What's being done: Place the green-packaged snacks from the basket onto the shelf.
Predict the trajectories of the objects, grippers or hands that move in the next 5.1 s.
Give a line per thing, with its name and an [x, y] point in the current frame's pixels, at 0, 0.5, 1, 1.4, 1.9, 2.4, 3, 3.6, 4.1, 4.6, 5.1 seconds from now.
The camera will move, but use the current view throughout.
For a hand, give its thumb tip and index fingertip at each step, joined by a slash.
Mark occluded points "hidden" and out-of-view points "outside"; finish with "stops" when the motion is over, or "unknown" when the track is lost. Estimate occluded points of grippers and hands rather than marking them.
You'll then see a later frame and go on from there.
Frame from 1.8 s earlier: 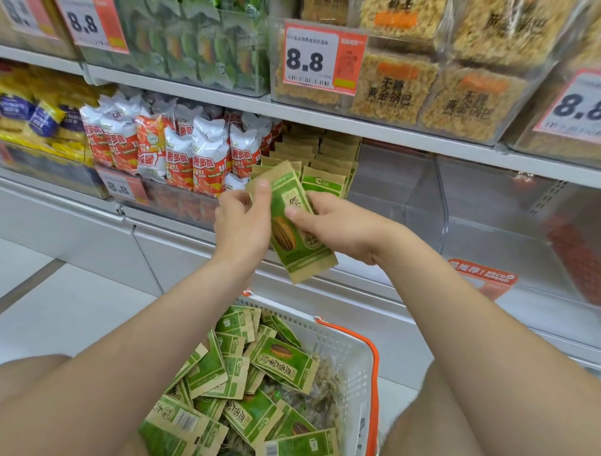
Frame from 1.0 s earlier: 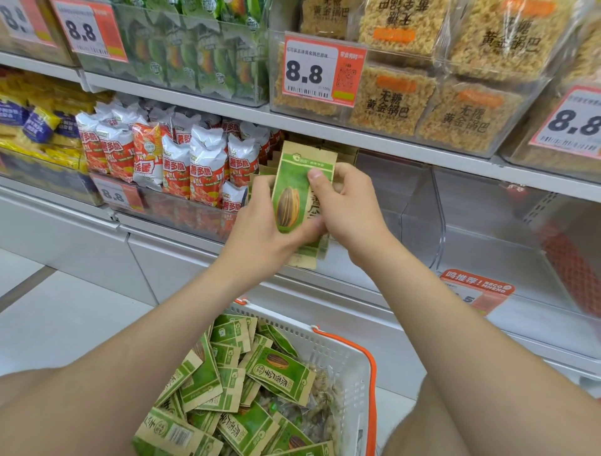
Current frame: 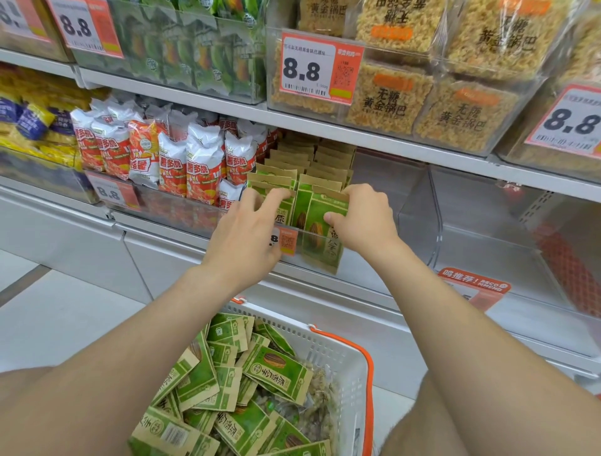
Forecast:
green sunflower seed packet: [324, 228] [312, 223] [316, 230] [316, 230] [316, 230] [316, 230] [316, 230] [316, 230] hidden hidden hidden
green sunflower seed packet: [278, 372] [278, 372] [278, 372] [278, 372] [300, 387] [331, 305] [298, 247] [350, 170] [317, 222] [312, 226] [311, 225]
left hand: [274, 244]/[289, 195] [281, 254]/[289, 218] [277, 306]/[274, 301] [263, 393]/[283, 365] [270, 391]/[295, 355] [326, 324]/[301, 293] [276, 203]/[293, 209] [277, 210]/[285, 217] [281, 232]/[290, 219] [276, 235]/[283, 218] [279, 242]/[284, 228]
right hand: [324, 212]/[340, 200] [308, 215]/[342, 194] [307, 299]/[299, 306] [288, 314]/[295, 313] [299, 302]/[306, 305] [319, 271]/[327, 263] [298, 196]/[320, 223] [362, 149]/[363, 175] [324, 214]/[332, 209] [320, 219]/[346, 218] [322, 230]/[331, 243]

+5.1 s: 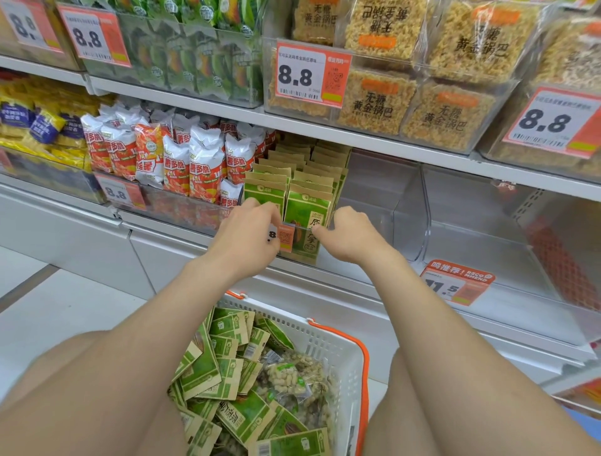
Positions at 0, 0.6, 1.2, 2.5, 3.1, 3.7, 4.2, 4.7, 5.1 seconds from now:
green sunflower seed packet: [291, 445] [291, 445] outside [321, 266] [365, 197] [360, 183] [362, 171] [362, 174] [360, 176]
left hand: [277, 237]/[281, 224] [274, 378]/[269, 364] [293, 370]/[303, 370] [300, 217]/[296, 261] [327, 238]/[329, 209] [324, 225]/[327, 210] [323, 228]/[326, 212] [318, 230]/[336, 218] [305, 233]/[310, 183]
right hand: [317, 226]/[326, 238] [304, 373]/[307, 382] outside/[299, 433] [329, 244]/[321, 257] [372, 200]/[382, 194] [368, 188]/[391, 176] [355, 195]/[367, 183] [344, 202]/[352, 195] [347, 190]/[339, 192]

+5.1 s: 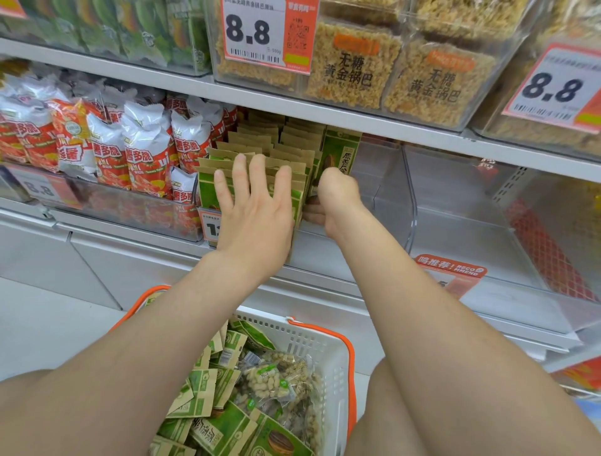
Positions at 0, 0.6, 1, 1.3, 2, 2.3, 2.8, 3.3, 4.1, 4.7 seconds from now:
green sunflower seed packet: [277, 439] [277, 439] [277, 439] [277, 439] outside outside [287, 435] [302, 309] [316, 216] [358, 193]
left hand: [275, 229]/[277, 170] [264, 220]/[275, 171] [267, 284]/[263, 273] [244, 378]/[237, 354] [261, 352]/[269, 337] [259, 351]/[275, 338] [235, 371]/[259, 338] [303, 331]/[288, 313] [287, 199]/[301, 236] [301, 226]/[302, 218]
right hand: [322, 176]/[313, 178] [327, 187]/[313, 192] [307, 260]/[292, 259] [295, 395]/[288, 394] outside/[280, 424] outside/[267, 455] [268, 437]/[259, 416] [273, 293]/[293, 281] [329, 215]/[310, 223] [356, 175]/[368, 184]

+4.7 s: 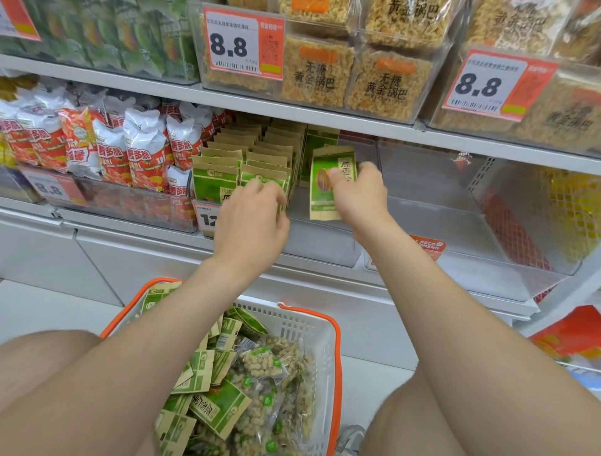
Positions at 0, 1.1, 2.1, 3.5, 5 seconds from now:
green sunflower seed packet: [332, 182] [315, 157] [318, 149] stops
green sunflower seed packet: [196, 372] [196, 372] [196, 372] [194, 362] [308, 189]
left hand: [281, 210]/[283, 203] [311, 228]/[287, 207] [267, 240]/[258, 244] [193, 287]/[183, 296] [280, 174]/[289, 208]
right hand: [329, 165]/[341, 174] [310, 173]/[321, 164] [309, 193]/[299, 190] [211, 346]/[208, 345] [321, 167]/[318, 181]

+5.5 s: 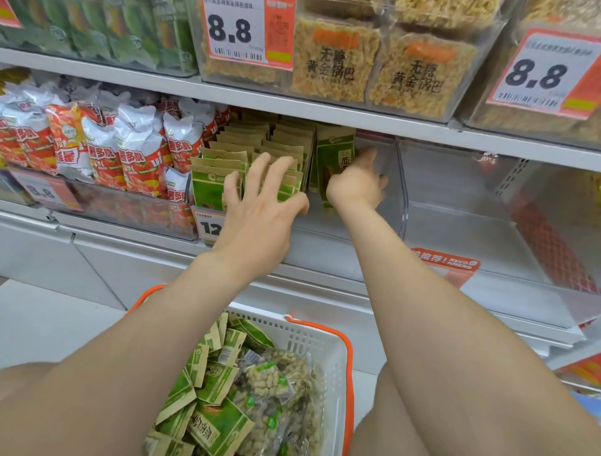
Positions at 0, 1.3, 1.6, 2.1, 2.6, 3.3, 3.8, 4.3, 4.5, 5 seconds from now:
green sunflower seed packet: [220, 428] [220, 428] [220, 428] [220, 428] [212, 448] [284, 308] [303, 247] [338, 186] [338, 177] [323, 174]
left hand: [272, 227]/[295, 213] [272, 221]/[276, 212] [240, 278]/[241, 276] [216, 382]/[234, 389] [218, 428]/[243, 415] [259, 253]/[270, 269] [272, 210]/[285, 242] [292, 221]/[294, 210] [296, 215]/[286, 175] [295, 212]/[283, 166]
right hand: [340, 178]/[371, 153] [335, 185]/[321, 177] [285, 229]/[271, 239] [252, 318]/[254, 326] [253, 317]/[259, 325] [298, 259]/[314, 269] [310, 193]/[310, 212] [356, 161]/[365, 172] [353, 170]/[370, 160] [336, 169]/[343, 167]

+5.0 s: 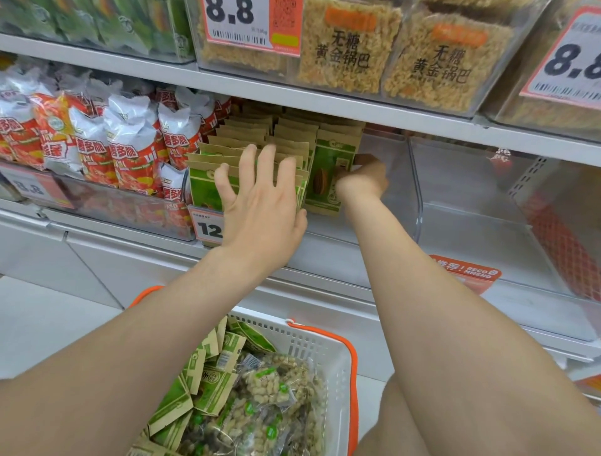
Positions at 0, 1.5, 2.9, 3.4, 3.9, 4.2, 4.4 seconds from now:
green sunflower seed packet: outside outside outside [229, 391] [274, 333] [283, 273] [308, 261]
left hand: [300, 213]/[287, 163] [271, 219]/[273, 197] [186, 452]/[189, 433] [248, 304]/[244, 314] [259, 234]/[253, 253] [246, 205]/[279, 216] [268, 185]/[288, 216]
right hand: [343, 167]/[351, 164] [342, 193]/[328, 184] [234, 396]/[233, 389] [290, 320]/[293, 334] [271, 303]/[264, 297] [292, 237]/[293, 227] [318, 203]/[308, 214]

